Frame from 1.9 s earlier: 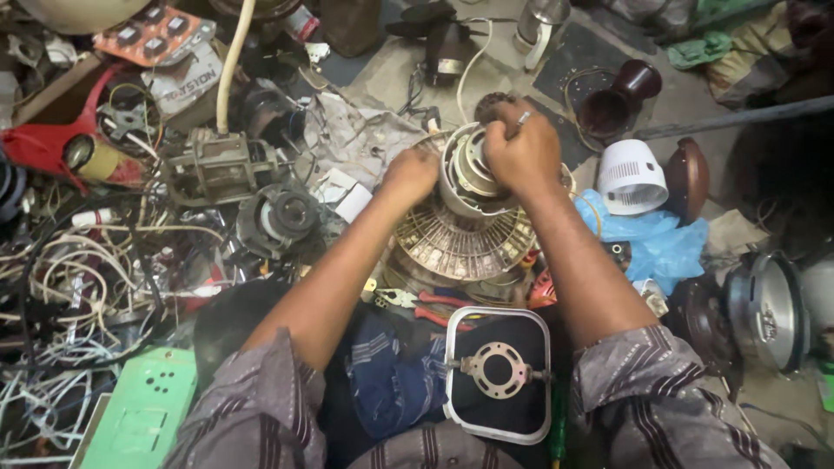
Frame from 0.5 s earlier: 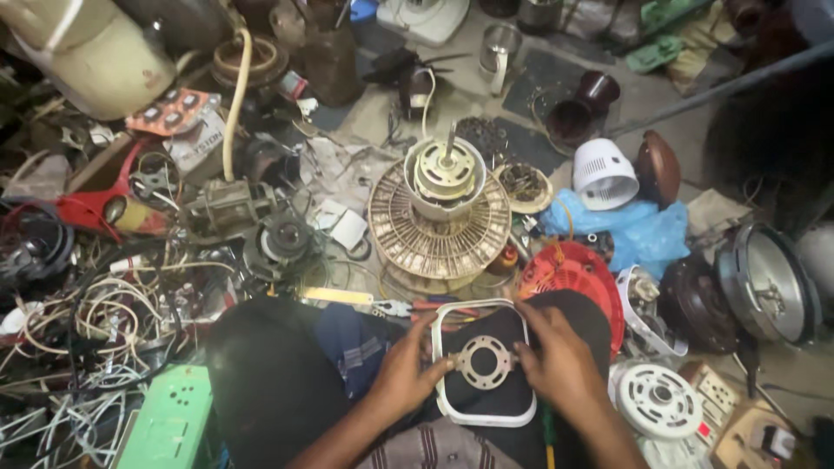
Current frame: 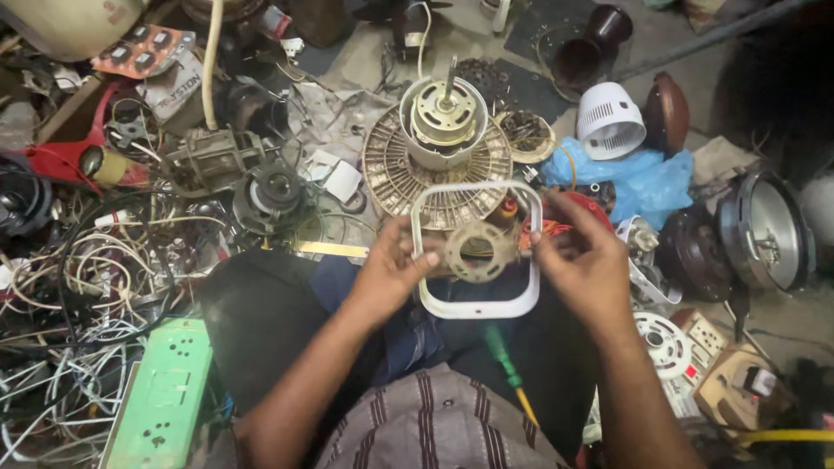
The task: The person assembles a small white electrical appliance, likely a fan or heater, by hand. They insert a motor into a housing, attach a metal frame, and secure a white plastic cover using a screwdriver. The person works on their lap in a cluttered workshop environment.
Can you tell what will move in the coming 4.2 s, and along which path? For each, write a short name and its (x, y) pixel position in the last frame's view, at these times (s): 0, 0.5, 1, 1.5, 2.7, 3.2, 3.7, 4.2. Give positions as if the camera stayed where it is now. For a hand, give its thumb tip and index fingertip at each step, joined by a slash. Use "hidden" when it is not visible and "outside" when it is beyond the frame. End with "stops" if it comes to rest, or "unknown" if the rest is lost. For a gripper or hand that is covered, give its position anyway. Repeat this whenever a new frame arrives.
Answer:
white square metal frame with ring bracket: (477, 250) (472, 217) (470, 196) (447, 83) (444, 104) (452, 118) (449, 117) (449, 111)
left hand: (433, 260)/(420, 223) (427, 225)/(413, 180) (410, 197)/(403, 166) (379, 98)/(384, 53) (436, 65)/(441, 57) (445, 79)/(447, 74) (442, 77)/(445, 73) (439, 68)/(443, 64)
right hand: (539, 244)/(552, 202) (568, 217)/(519, 213) (542, 195)/(533, 162) (504, 79)/(497, 62) (474, 150)/(477, 149) (485, 162)/(479, 159) stops

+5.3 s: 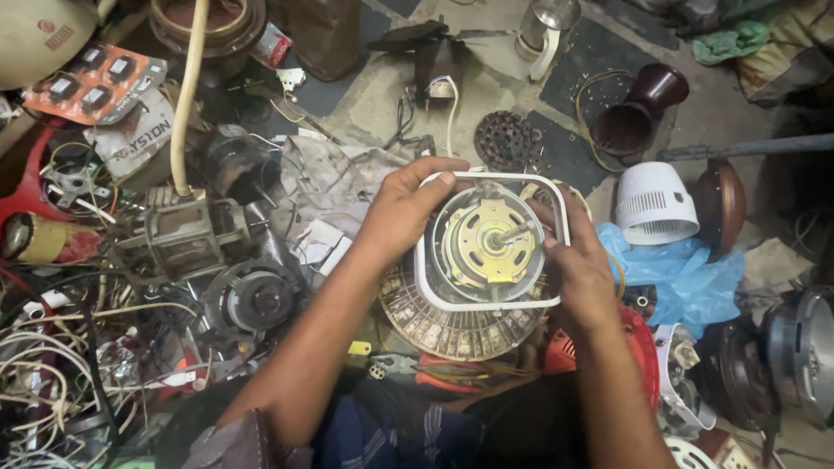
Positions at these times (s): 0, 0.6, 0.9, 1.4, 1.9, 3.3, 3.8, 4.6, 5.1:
left hand: (451, 179)/(466, 169) (453, 179)/(468, 170) (452, 178)/(467, 170) (503, 291)/(495, 184) (496, 296)/(493, 197) stops
right hand: (549, 243)/(560, 187) (553, 245)/(569, 187) (555, 246)/(571, 188) (557, 241)/(560, 192) (568, 239)/(561, 184) (563, 242)/(560, 187) (555, 246)/(562, 184) stops

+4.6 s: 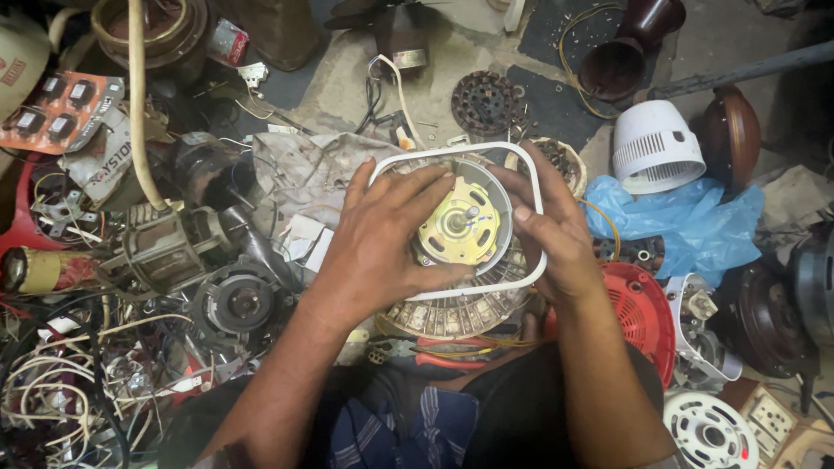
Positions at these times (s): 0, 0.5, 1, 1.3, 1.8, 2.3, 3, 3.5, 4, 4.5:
white square metal frame with ring bracket: (457, 223) (456, 224) (442, 234) stops
round white slotted plastic cover: (710, 434) (710, 434) (710, 434) (710, 434) (695, 413) (684, 399) (758, 350) (441, 202) (431, 183) (419, 245)
fan motor in housing on round grille base: (456, 234) (456, 234) (456, 234) (455, 236) (436, 279) stops
left hand: (467, 282)/(447, 175) (463, 285)/(447, 177) (361, 233)/(338, 173) (396, 265)/(359, 201) (356, 257)/(327, 211) (373, 356)/(379, 332) (308, 335)/(319, 311) (335, 261)/(328, 212) (340, 226)/(345, 162) (377, 295)/(354, 223)
right hand: (520, 213)/(522, 144) (517, 213)/(519, 143) (599, 183)/(584, 145) (529, 252)/(532, 196) (682, 428)/(724, 404) (696, 439)/(746, 421) (774, 393)/(829, 379) (464, 224)/(476, 157) (440, 218)/(467, 144) (474, 337)/(475, 257)

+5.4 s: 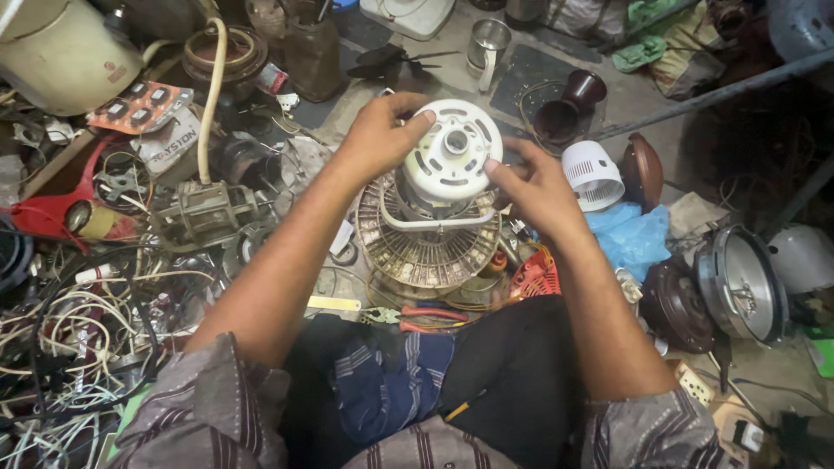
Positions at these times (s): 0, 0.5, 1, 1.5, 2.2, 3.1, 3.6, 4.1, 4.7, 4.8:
round white slotted plastic cover: (452, 149) (453, 108) (450, 149) (448, 161) (444, 177) stops
left hand: (430, 120)/(425, 103) (433, 110)/(425, 52) (426, 140)/(424, 127) (426, 154)/(426, 139) (423, 171)/(424, 155) (426, 175)/(429, 160) stops
right hand: (489, 167)/(496, 143) (504, 118)/(503, 108) (494, 148)/(489, 143) (490, 161)/(490, 150) (483, 175)/(486, 165) (475, 187)/(469, 172) (469, 179)/(470, 169) (471, 186)/(471, 173) (469, 181)/(471, 171) (468, 179)/(473, 166)

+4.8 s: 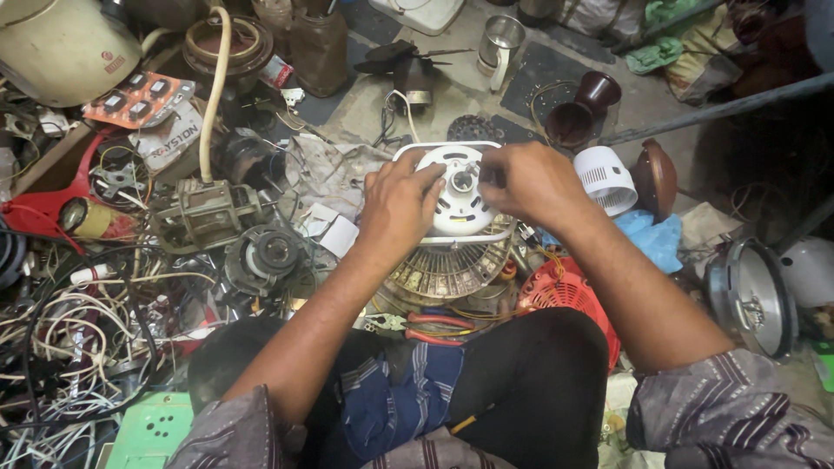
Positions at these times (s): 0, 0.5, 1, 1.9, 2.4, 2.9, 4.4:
green-handled screwdriver with yellow shaft: (463, 425) (463, 425) (463, 425) (463, 425) (463, 425) hidden (614, 104)
left hand: (442, 188)/(444, 167) (441, 188)/(442, 170) (439, 194)/(441, 168) (462, 203)/(455, 164) unknown

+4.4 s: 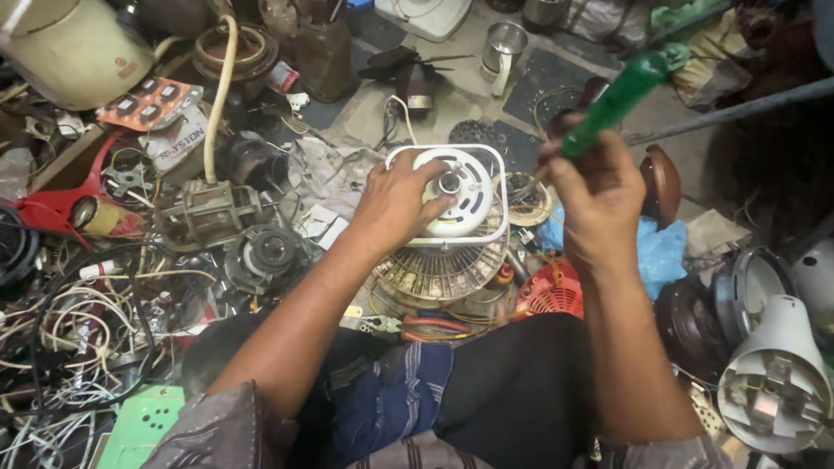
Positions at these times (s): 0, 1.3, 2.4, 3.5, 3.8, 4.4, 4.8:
green-handled screwdriver with yellow shaft: (599, 117) (498, 117) (378, 131) (374, 138) (347, 55) (567, 130) (524, 154)
left hand: (450, 205)/(444, 167) (447, 204)/(443, 164) (420, 190)/(412, 141) (366, 130)/(359, 131) (387, 54)/(370, 40) (438, 174)/(405, 116) (444, 210)/(436, 167)
right hand: (552, 159)/(570, 120) (476, 135)/(487, 107) (531, 150)/(528, 143) (549, 167)/(549, 162) (562, 138)/(570, 128) (553, 137)/(565, 122) (499, 171)/(507, 141)

